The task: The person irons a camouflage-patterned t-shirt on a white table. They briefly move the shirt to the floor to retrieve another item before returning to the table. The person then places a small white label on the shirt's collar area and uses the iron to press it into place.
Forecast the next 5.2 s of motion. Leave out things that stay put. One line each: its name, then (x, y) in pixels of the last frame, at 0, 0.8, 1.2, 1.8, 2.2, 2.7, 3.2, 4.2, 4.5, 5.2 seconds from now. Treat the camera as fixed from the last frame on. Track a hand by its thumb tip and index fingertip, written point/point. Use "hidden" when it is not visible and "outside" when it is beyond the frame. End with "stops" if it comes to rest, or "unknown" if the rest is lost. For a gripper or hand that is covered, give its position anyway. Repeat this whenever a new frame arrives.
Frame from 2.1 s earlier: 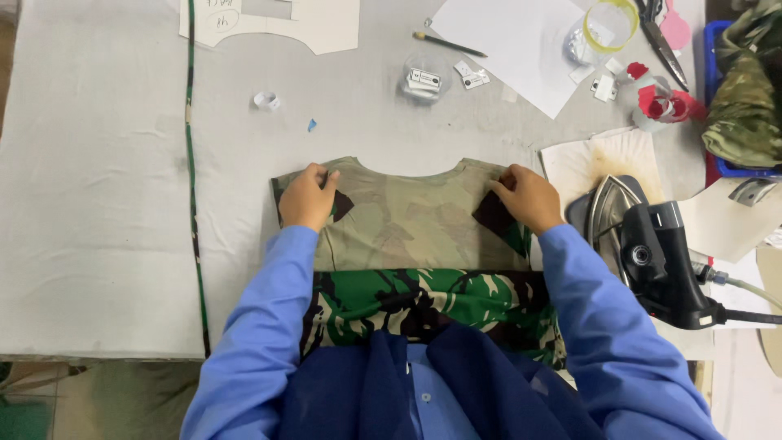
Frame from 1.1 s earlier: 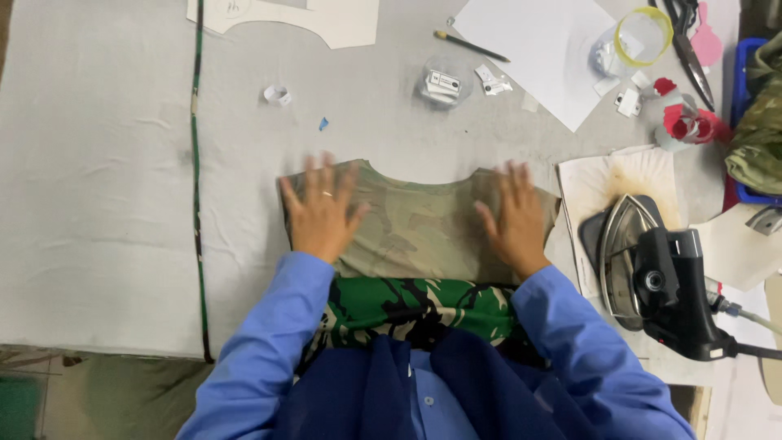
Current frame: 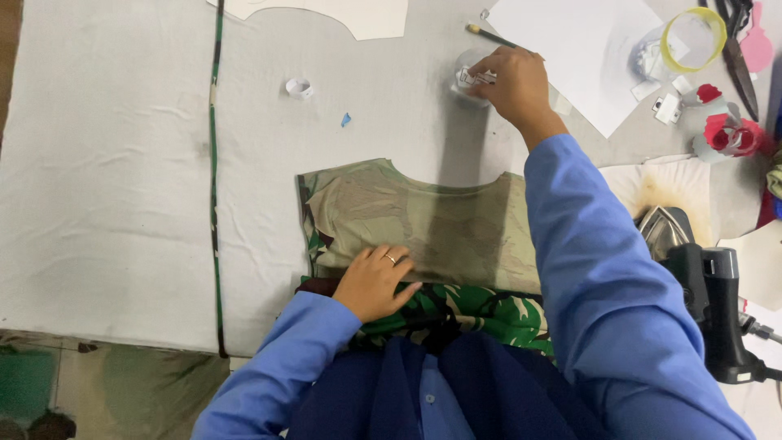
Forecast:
black steam iron: (696, 299) (696, 299) (696, 299) (696, 299) (696, 299) (696, 299) (696, 299) (525, 237) (681, 299) (691, 292)
small white size label: hidden hidden (488, 79) (424, 227) (440, 220) stops
left hand: (420, 291)/(406, 282) (424, 288)/(406, 289) (425, 287)/(403, 290) (431, 250)/(419, 247) (424, 233)/(391, 195) (426, 235)/(386, 185) (404, 226)/(372, 186) (313, 209)/(309, 194) (317, 210)/(312, 196) (435, 349)/(433, 334)
right hand: (467, 97)/(471, 76) (483, 89)/(483, 59) (474, 96)/(477, 79) (438, 227)/(441, 220) (450, 226)/(461, 219) (454, 236)/(481, 224) (544, 232)/(569, 216) (500, 229)/(517, 201) (697, 250)/(713, 268) (441, 351)/(461, 348)

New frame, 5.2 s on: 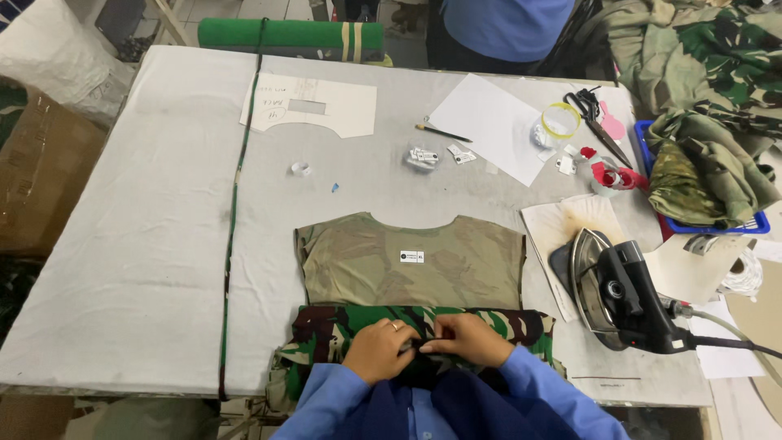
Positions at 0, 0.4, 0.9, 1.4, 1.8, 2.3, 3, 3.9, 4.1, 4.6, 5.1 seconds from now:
camouflage shirt panel: (418, 332) (420, 333) (423, 297) (420, 271) (417, 272) (413, 263) (411, 269) stops
small white size label: hidden hidden hidden hidden hidden hidden (420, 155) (415, 257) stops
left hand: (420, 361)/(417, 349) (394, 345)/(394, 344) (366, 299)/(355, 291) (369, 238)/(357, 243) (335, 248)/(338, 239) (353, 243)/(328, 219) (357, 276)/(349, 262) (404, 266)/(365, 227) (402, 267)/(361, 224) (401, 266)/(363, 228) (317, 250)/(293, 234)
right hand: (425, 361)/(443, 357) (438, 357)/(447, 340) (499, 299)/(490, 282) (482, 235)/(490, 236) (479, 230)/(481, 228) (465, 224)/(479, 201) (435, 162)/(433, 159) (421, 264)/(446, 257) (425, 265)/(452, 254) (423, 265)/(451, 255) (613, 257)/(640, 256)

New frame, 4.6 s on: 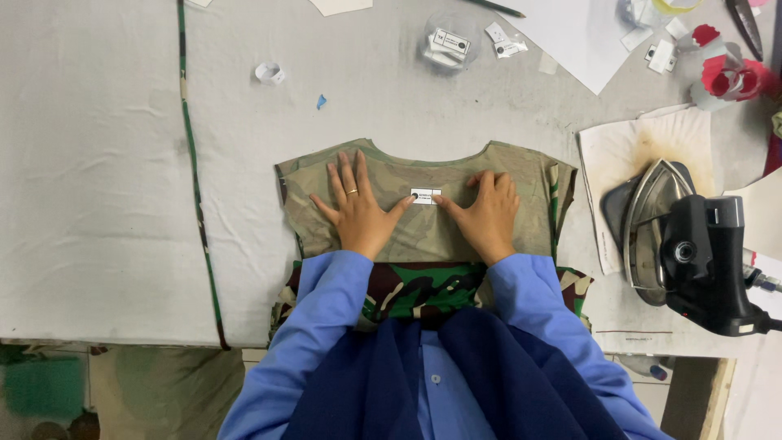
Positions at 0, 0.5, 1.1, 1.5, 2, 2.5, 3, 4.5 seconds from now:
black steam iron: (690, 251) (684, 241) (385, 200) (666, 235) (698, 257) stops
camouflage shirt panel: (425, 290) (425, 290) (425, 290) (426, 284) (424, 289) (428, 220) stops
left hand: (410, 211)/(360, 162) (299, 200)/(264, 179) (274, 196)/(261, 178) (355, 339)/(342, 319) (338, 327)/(337, 321) (334, 224)/(317, 217) (352, 166)/(339, 162) (381, 198)/(360, 159)
right hand: (438, 209)/(475, 195) (698, 210)/(738, 210) (349, 231)/(362, 189) (664, 192)/(692, 198) (501, 300)/(508, 278) (547, 210)/(561, 196) (537, 170)/(547, 173) (449, 50)/(455, 38)

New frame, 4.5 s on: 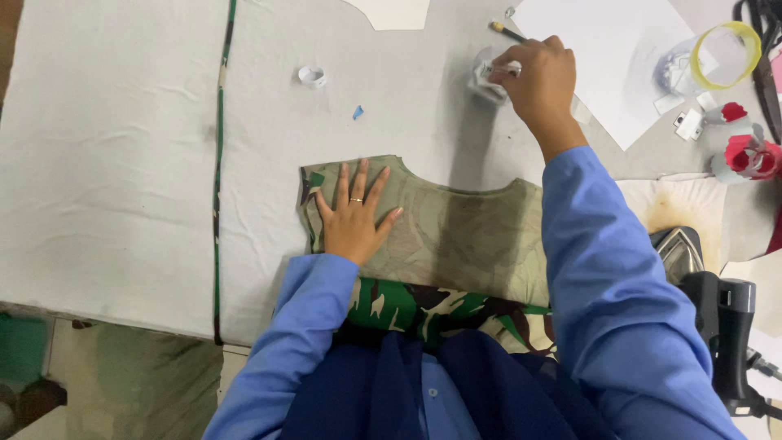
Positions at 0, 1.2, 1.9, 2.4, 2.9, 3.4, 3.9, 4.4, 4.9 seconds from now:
black steam iron: (709, 320) (709, 320) (709, 320) (709, 320) (694, 317) (432, 224) (689, 307) (698, 324) (698, 324)
small white size label: (503, 70) (433, 218) (452, 225) stops
left hand: (402, 218)/(388, 176) (440, 238)/(432, 222) (435, 235)/(399, 180) (438, 234)/(398, 178) (356, 202)/(331, 172) (332, 189)/(320, 195) (331, 190)/(319, 194) (432, 324)/(430, 313) (432, 367)/(429, 335)
right hand: (491, 84)/(499, 74) (450, 212)/(452, 206) (464, 235)/(493, 227) (463, 234)/(494, 227) (725, 288)/(754, 295) (394, 252)/(414, 215) (701, 267)/(723, 271) (444, 354)/(450, 342) (451, 344)/(452, 339)

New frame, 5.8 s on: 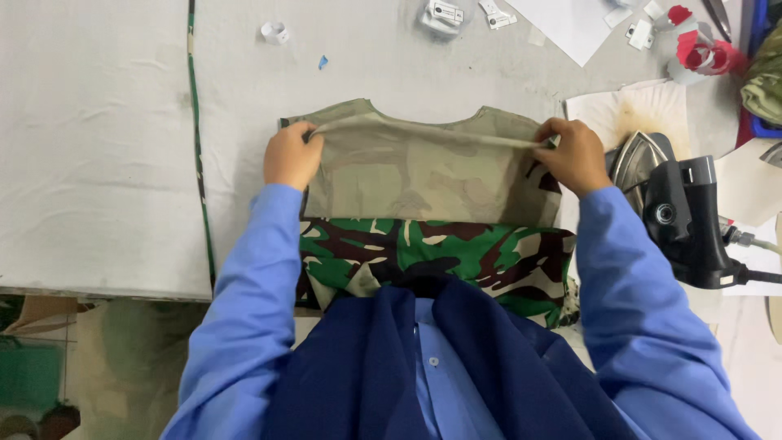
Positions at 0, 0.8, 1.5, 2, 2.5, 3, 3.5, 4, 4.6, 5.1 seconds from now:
black steam iron: (672, 211) (672, 211) (672, 211) (672, 211) (672, 211) (672, 211) (672, 211) (672, 211) (672, 211) (654, 190)
small white size label: hidden hidden hidden (443, 26) (452, 17) (437, 176) (437, 176) (423, 157) stops
left hand: (324, 148)/(322, 141) (365, 132)/(347, 135) (397, 175)/(391, 136) (393, 167)/(381, 128) (392, 166)/(380, 127) (390, 166)/(380, 128) (378, 158)/(350, 124) (409, 170)/(359, 122) (406, 168)/(360, 122) (240, 154)/(227, 137)
right hand: (520, 161)/(534, 148) (515, 146)/(524, 140) (472, 152)/(491, 119) (457, 22)/(450, 27) (445, 28)/(445, 20) (475, 150)/(474, 129) (478, 152)/(499, 141) (430, 169)/(464, 153) (432, 168)/(467, 153) (652, 159)/(673, 158)

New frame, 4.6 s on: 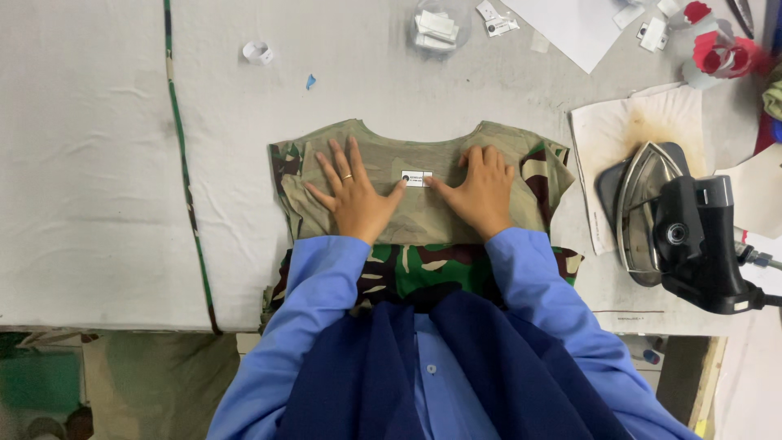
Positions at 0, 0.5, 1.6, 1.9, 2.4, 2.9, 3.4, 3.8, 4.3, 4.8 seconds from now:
black steam iron: (683, 230) (666, 211) (671, 224) (689, 234) stops
camouflage shirt panel: (422, 271) (422, 271) (424, 275) (392, 243) (422, 193) (422, 194) (423, 195) (421, 194) stops
left hand: (403, 192)/(352, 146) (226, 194)/(212, 178) (318, 293)/(328, 292) (320, 207)/(315, 202) (347, 155)/(322, 151) (349, 158)/(330, 131) (377, 176)/(352, 139) stops
right hand: (430, 191)/(466, 174) (665, 177)/(688, 175) (674, 177)/(737, 164) (411, 259)/(421, 210) (518, 164)/(527, 156) (512, 153)/(531, 130) (498, 149)/(496, 141) (490, 149)/(492, 137) (441, 36)/(444, 40) (454, 32)/(452, 16)

